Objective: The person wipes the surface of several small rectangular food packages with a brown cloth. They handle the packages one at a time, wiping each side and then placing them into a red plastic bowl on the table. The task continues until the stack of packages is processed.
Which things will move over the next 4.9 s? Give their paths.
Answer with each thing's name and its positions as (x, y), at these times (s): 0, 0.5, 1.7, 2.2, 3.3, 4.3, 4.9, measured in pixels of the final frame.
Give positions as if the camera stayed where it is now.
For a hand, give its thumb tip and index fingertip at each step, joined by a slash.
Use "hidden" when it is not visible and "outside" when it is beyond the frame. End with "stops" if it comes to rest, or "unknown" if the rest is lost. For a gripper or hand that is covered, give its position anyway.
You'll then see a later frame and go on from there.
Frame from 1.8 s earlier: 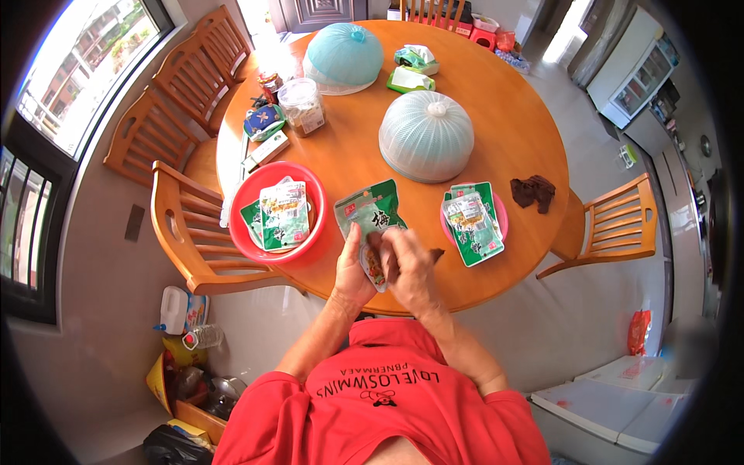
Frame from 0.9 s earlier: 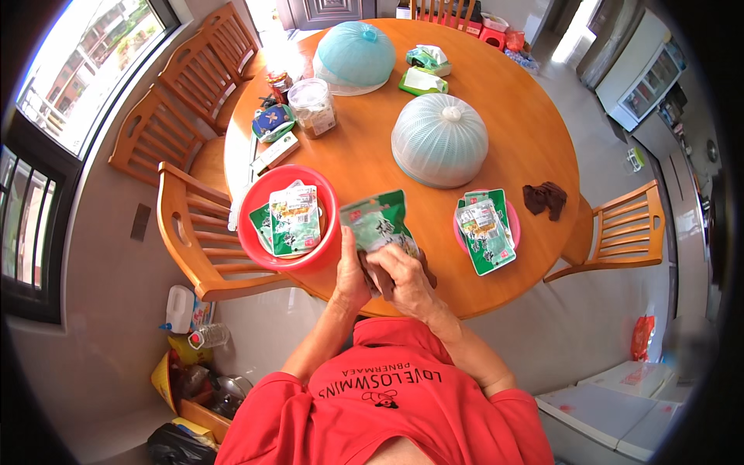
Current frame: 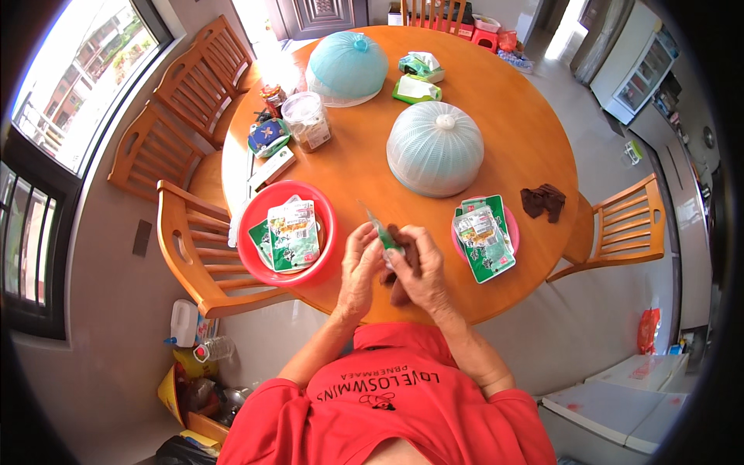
brown cloth: (402, 265) (414, 248) (401, 289) (403, 290) (434, 311) (477, 267) (455, 253)
green and white food packet: (382, 236) (388, 254) (309, 234) (296, 224) (298, 232) stops
green and white food packet: (485, 244) (485, 244) (485, 244) (485, 244) (485, 244) (461, 265) (436, 285)
left hand: (374, 243)/(374, 231) (371, 248)/(392, 235) (304, 228)/(296, 220) (289, 218)/(279, 207) (454, 266)/(439, 272) (433, 288)/(436, 254) (430, 284)/(424, 262)
right hand: (391, 252)/(399, 236) (401, 216)/(403, 200) (410, 291)/(394, 276) (414, 297)/(401, 280) (446, 310)/(441, 296) (469, 269)/(474, 256) (452, 254)/(455, 238)

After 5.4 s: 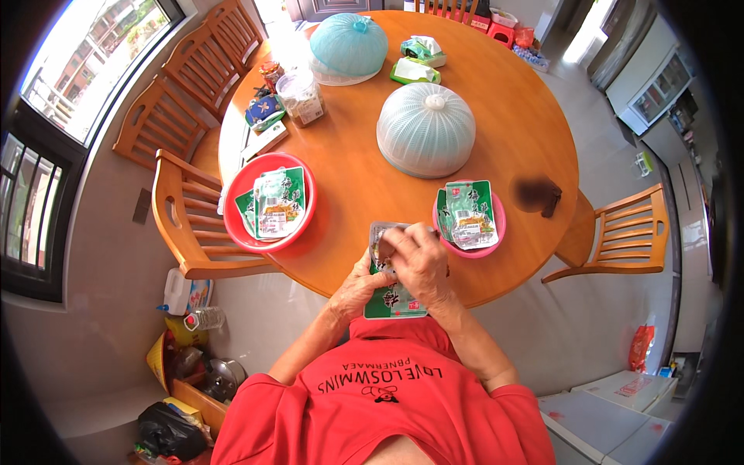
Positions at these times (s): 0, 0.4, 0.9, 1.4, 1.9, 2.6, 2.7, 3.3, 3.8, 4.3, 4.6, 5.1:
brown cloth: (388, 248) (365, 252) (388, 259) (407, 256) (412, 260) (401, 266) (399, 275) (401, 283) (411, 263) (371, 253) (382, 244) (344, 253)
green and white food packet: (393, 272) (392, 272) (380, 252) (378, 249) (380, 250) (372, 238) (361, 236) (358, 239) (364, 243) (357, 233) (366, 250) (375, 247)
left hand: (395, 278)/(393, 242) (395, 280)/(386, 237) (379, 266)/(374, 230) (376, 253)/(371, 227) (373, 248)/(377, 228) (314, 235)/(361, 221) (302, 235)/(351, 218) (329, 233)/(355, 220) (332, 236)/(354, 222) (347, 241)/(360, 219) (346, 241)/(373, 229) (375, 265)/(379, 242)
right hand: (396, 248)/(389, 237) (378, 248)/(371, 238) (393, 267)/(390, 250) (419, 261)/(414, 251) (413, 242)/(414, 228) (352, 264)/(341, 245) (357, 280)/(344, 260) (373, 288)/(363, 275) (418, 247)/(410, 235) (378, 271)/(373, 259) (389, 242)/(388, 228) (364, 241)/(353, 232)

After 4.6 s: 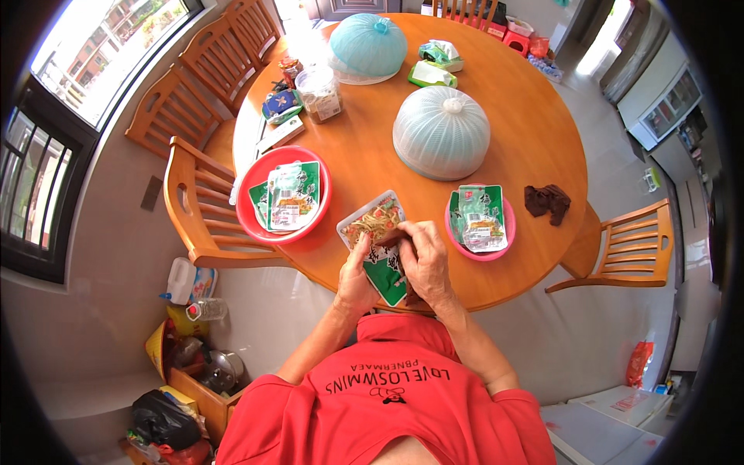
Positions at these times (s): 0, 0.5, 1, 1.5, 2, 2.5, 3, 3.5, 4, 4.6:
brown cloth: (395, 242) (358, 248) (414, 264) (409, 269) (367, 235) (412, 254) (398, 265) (359, 267) (384, 286) (389, 270)
green and white food packet: (379, 246) (388, 245) (385, 243) (371, 225) (378, 232) (362, 235) (371, 247) (352, 235) (284, 207) (274, 200)
left hand: (360, 237)/(386, 226) (387, 262)/(391, 240) (384, 260)/(391, 229) (360, 232)/(369, 210) (345, 222)/(380, 212) (319, 221)/(356, 204) (331, 230)/(373, 217) (340, 237)/(345, 218) (267, 201)/(263, 195) (261, 196)/(237, 186)
right hand: (402, 240)/(402, 226) (378, 237)/(368, 228) (407, 219)/(402, 207) (417, 272)/(414, 266) (382, 254)/(374, 236) (414, 255)/(412, 240) (398, 249)/(395, 234) (370, 279)/(358, 267) (387, 286)/(384, 275) (388, 266)/(390, 258)

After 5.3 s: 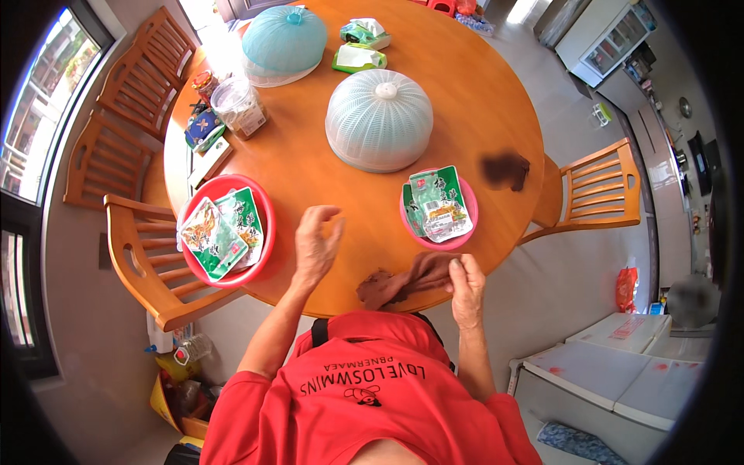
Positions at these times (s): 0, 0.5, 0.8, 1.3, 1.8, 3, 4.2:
brown cloth: (407, 281) (432, 283) (435, 281) (425, 285) (373, 259) (361, 243) (388, 281)
green and white food packet: (439, 203) (437, 204) (444, 201) (348, 245) (331, 235) (344, 249) (343, 244)
left hand: (339, 219)/(334, 211) (412, 185)/(404, 175) (419, 185)/(411, 181) (303, 241)/(298, 247) (336, 259)/(316, 238) (346, 280)/(330, 251) (350, 272)/(329, 247)
right hand: (453, 263)/(447, 267) (474, 268)/(470, 274) (467, 266)/(464, 273) (447, 277)/(443, 281) (348, 275)/(340, 255) (350, 265)/(342, 238) (392, 282)/(385, 273)

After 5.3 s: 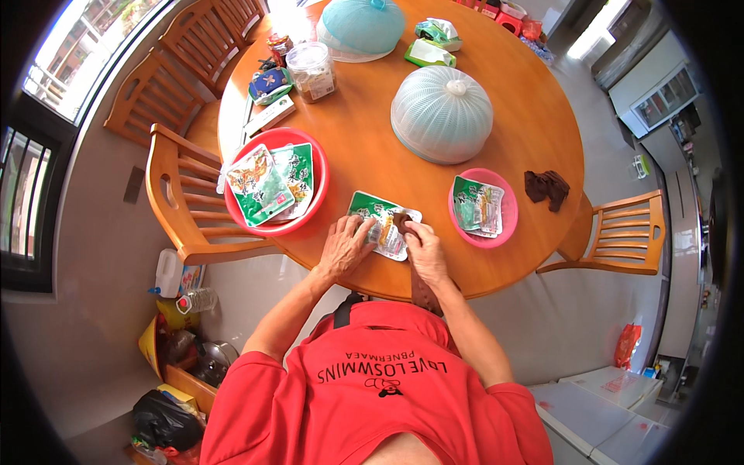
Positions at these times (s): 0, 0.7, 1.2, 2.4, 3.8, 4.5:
brown cloth: (413, 250) (416, 269) (398, 226) (392, 237) (381, 223) (395, 284)
right hand: (409, 237)/(407, 223) (408, 253)/(403, 246) (393, 236)/(399, 213) (398, 278)/(390, 245) (378, 231)/(371, 217) (410, 282)/(398, 269)

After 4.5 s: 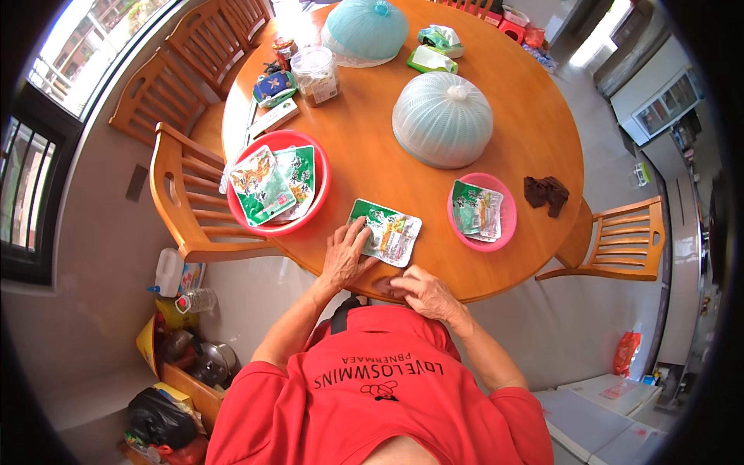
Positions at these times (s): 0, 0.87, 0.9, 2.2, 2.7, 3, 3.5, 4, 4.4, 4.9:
brown cloth: (393, 286) (448, 263) (445, 260) (417, 224) (401, 228) (396, 240) (412, 280) (376, 277) (409, 235) (379, 297)
left hand: (375, 259)/(370, 229) (377, 236)/(372, 234) (376, 236)/(371, 236) (369, 245)/(370, 237) (369, 244)/(370, 236) (340, 221)/(364, 236) (369, 237)/(369, 239) stops
right hand: (408, 284)/(397, 271) (453, 253)/(452, 235) (451, 249)/(451, 231) (415, 241)/(414, 222) (400, 236)/(401, 222) (370, 249)/(367, 236) (409, 269)/(400, 258) (396, 293)/(383, 284) (409, 249)/(408, 228) (395, 301)/(382, 296)

